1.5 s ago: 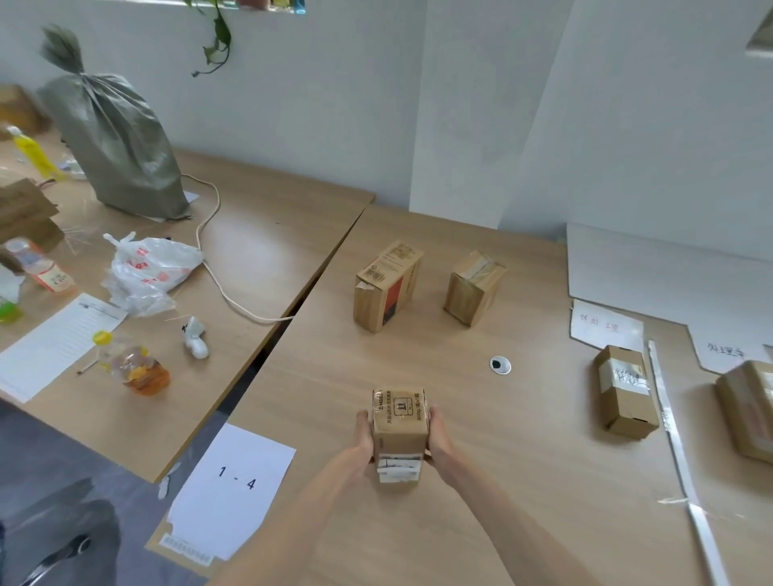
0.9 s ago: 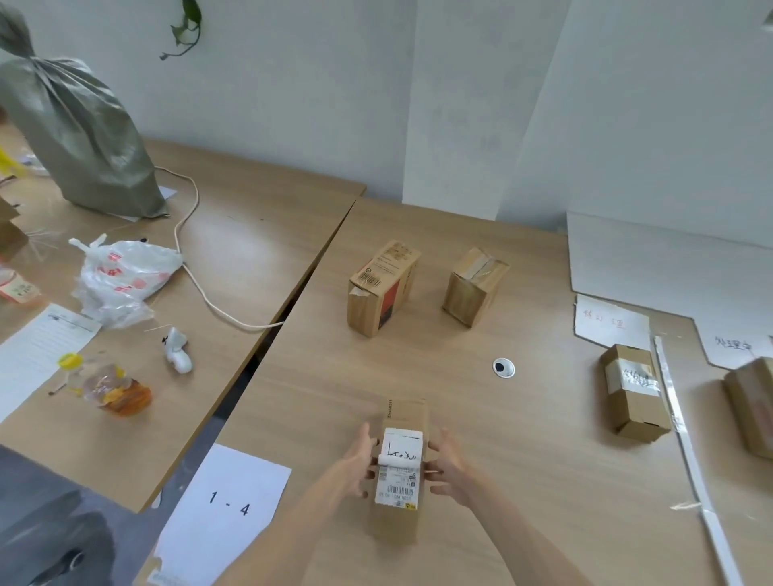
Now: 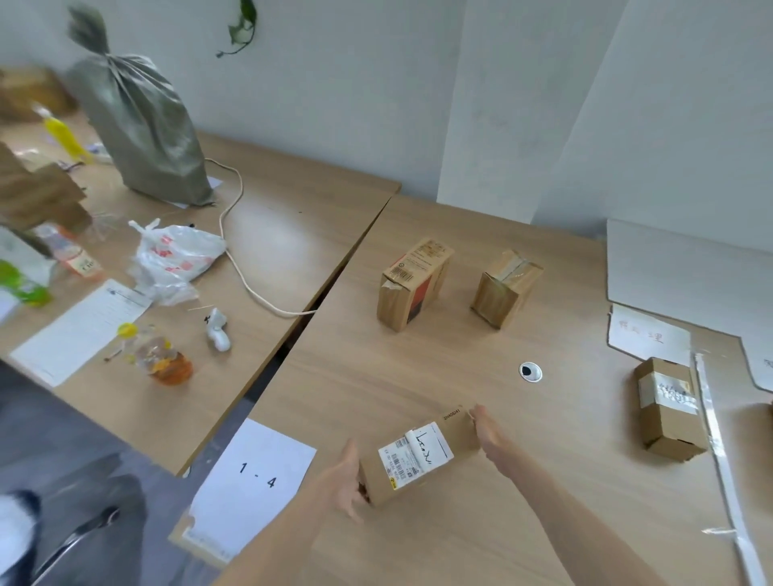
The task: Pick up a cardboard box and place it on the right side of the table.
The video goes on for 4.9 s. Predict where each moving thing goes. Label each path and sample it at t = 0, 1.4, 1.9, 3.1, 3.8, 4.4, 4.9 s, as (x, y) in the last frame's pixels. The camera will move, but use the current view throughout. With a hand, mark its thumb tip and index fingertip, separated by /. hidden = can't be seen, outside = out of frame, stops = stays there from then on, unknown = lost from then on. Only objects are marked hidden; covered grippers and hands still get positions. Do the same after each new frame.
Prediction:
long narrow cardboard box with white label: (418, 455) (442, 458) (490, 455) outside (762, 557) (772, 550) outside
left hand: (360, 432)/(371, 473) (430, 415)/(458, 426) (499, 423)/(510, 430) outside outside outside (636, 488)/(612, 474)
right hand: (478, 407)/(461, 419) (485, 423)/(455, 432) (573, 451)/(539, 450) outside outside outside outside

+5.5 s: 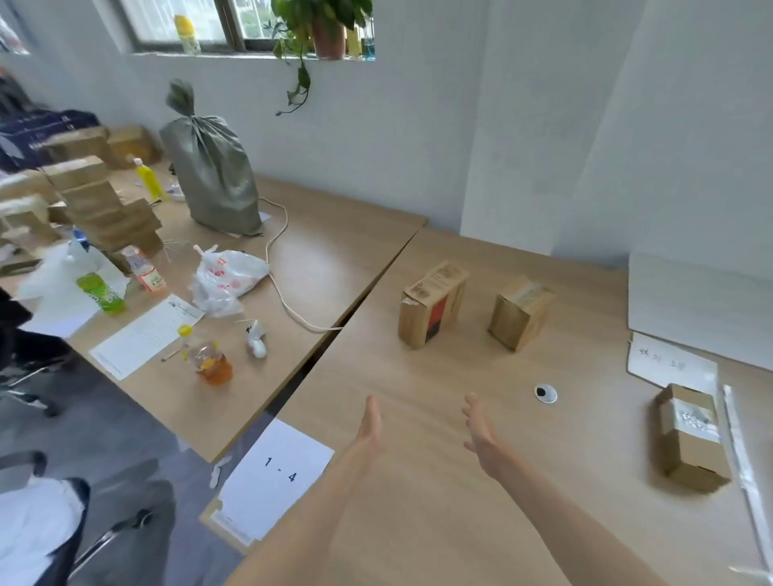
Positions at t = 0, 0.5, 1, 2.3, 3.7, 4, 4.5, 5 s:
cardboard box with red patch and pink note: (432, 304) (432, 304) (449, 318) (400, 449) (410, 432) (402, 430) (414, 429) (414, 427)
left hand: (375, 395)/(382, 397) (377, 291)/(378, 299) (418, 275)/(436, 287) (359, 428)/(376, 455) (379, 395)/(410, 414) (375, 391)/(400, 415) (386, 361)/(405, 381) (361, 362)/(376, 382)
right hand: (470, 393)/(467, 396) (462, 318)/(461, 326) (452, 287)/(432, 290) (422, 452)/(392, 451) (439, 408)/(409, 404) (434, 407)/(411, 404) (471, 386)/(471, 393) (451, 354)/(439, 364)

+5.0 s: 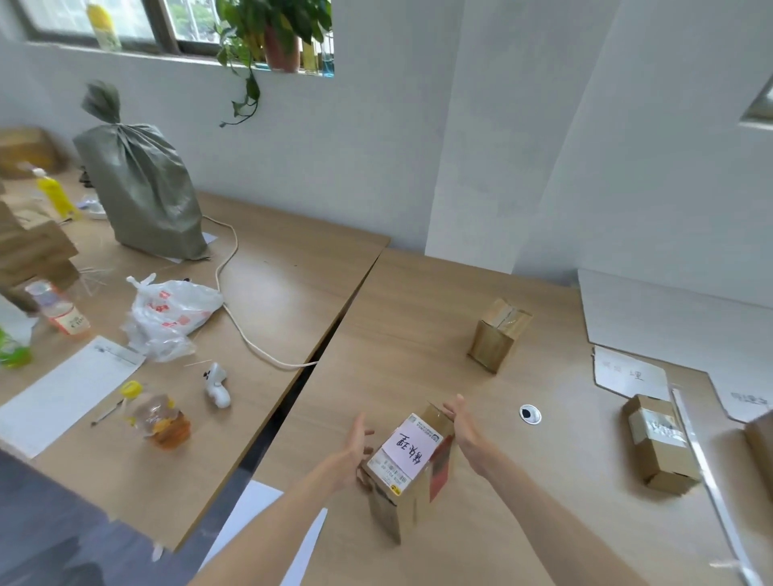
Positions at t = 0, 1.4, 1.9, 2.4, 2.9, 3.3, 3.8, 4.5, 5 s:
cardboard box with red patch and pink note: (408, 469) (425, 458) (471, 475) (614, 556) (700, 567) (735, 565) (745, 542) stops
left hand: (363, 415)/(378, 434) (404, 413)/(422, 437) (475, 442)/(501, 474) (637, 529)/(673, 575) (716, 529)/(768, 580) (770, 523)/outside outside (758, 446)/(713, 442) (595, 417)/(570, 421)
right hand: (459, 396)/(442, 405) (468, 436)/(437, 445) (523, 459)/(480, 467) (691, 565)/(635, 556) outside/(730, 562) outside outside outside (700, 439)/(661, 436)

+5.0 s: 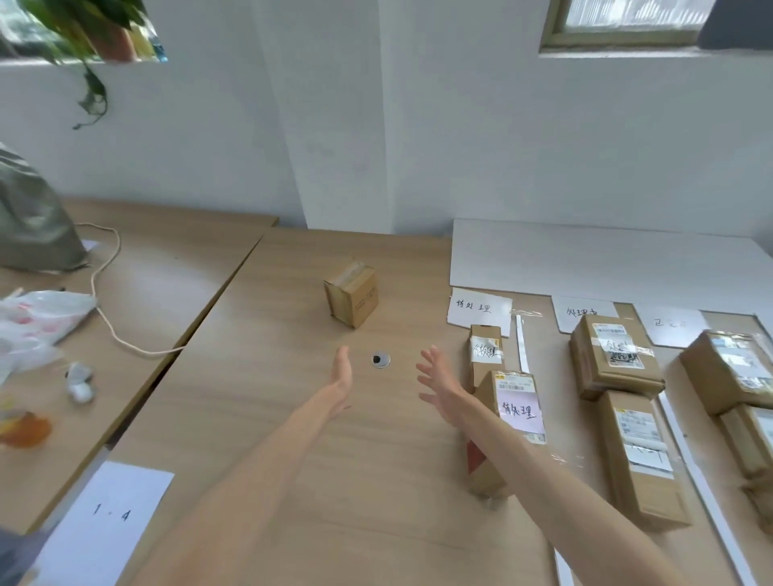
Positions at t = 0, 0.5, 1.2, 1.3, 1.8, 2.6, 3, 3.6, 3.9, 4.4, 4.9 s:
small taped cardboard box: (351, 294) (351, 294) (352, 288) (352, 289) (340, 311) (339, 450) (355, 536) (360, 493) (357, 509) (356, 543) (363, 489)
left hand: (345, 346)/(346, 354) (275, 299)/(279, 315) (321, 261)/(331, 271) (325, 261)/(340, 273) (309, 284)/(326, 298) (301, 432)/(321, 452) (305, 536)/(342, 553) (320, 498)/(345, 520) (317, 496)/(346, 518) (319, 520)/(348, 544) (319, 463)/(336, 468)
right hand: (432, 348)/(421, 352) (366, 305)/(368, 313) (362, 267)/(353, 272) (363, 268)/(354, 275) (353, 282)/(337, 293) (358, 429)/(340, 435) (383, 544)/(378, 524) (408, 493)/(380, 499) (399, 496)/(385, 499) (393, 521)/(360, 535) (402, 468)/(386, 467)

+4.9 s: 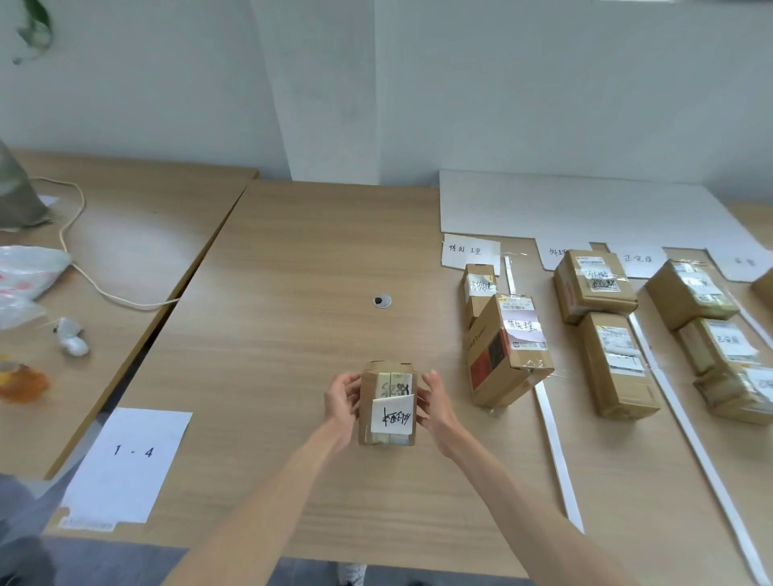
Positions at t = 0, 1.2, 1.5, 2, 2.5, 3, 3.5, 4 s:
small taped cardboard box: (389, 404) (394, 391) (395, 377) (399, 386) (404, 374) (418, 390) (504, 477) (699, 511)
left hand: (353, 377)/(369, 381) (368, 325)/(382, 343) (381, 328)/(383, 352) (374, 324)/(375, 343) (392, 329)/(399, 365) (409, 337)/(416, 381) (498, 406)/(501, 461) (663, 450)/(700, 498)
right hand: (431, 374)/(413, 378) (438, 388)/(398, 400) (445, 360)/(411, 372) (456, 378)/(423, 390) (448, 348)/(417, 361) (448, 347)/(423, 371) (538, 432)/(513, 459) (754, 483)/(698, 482)

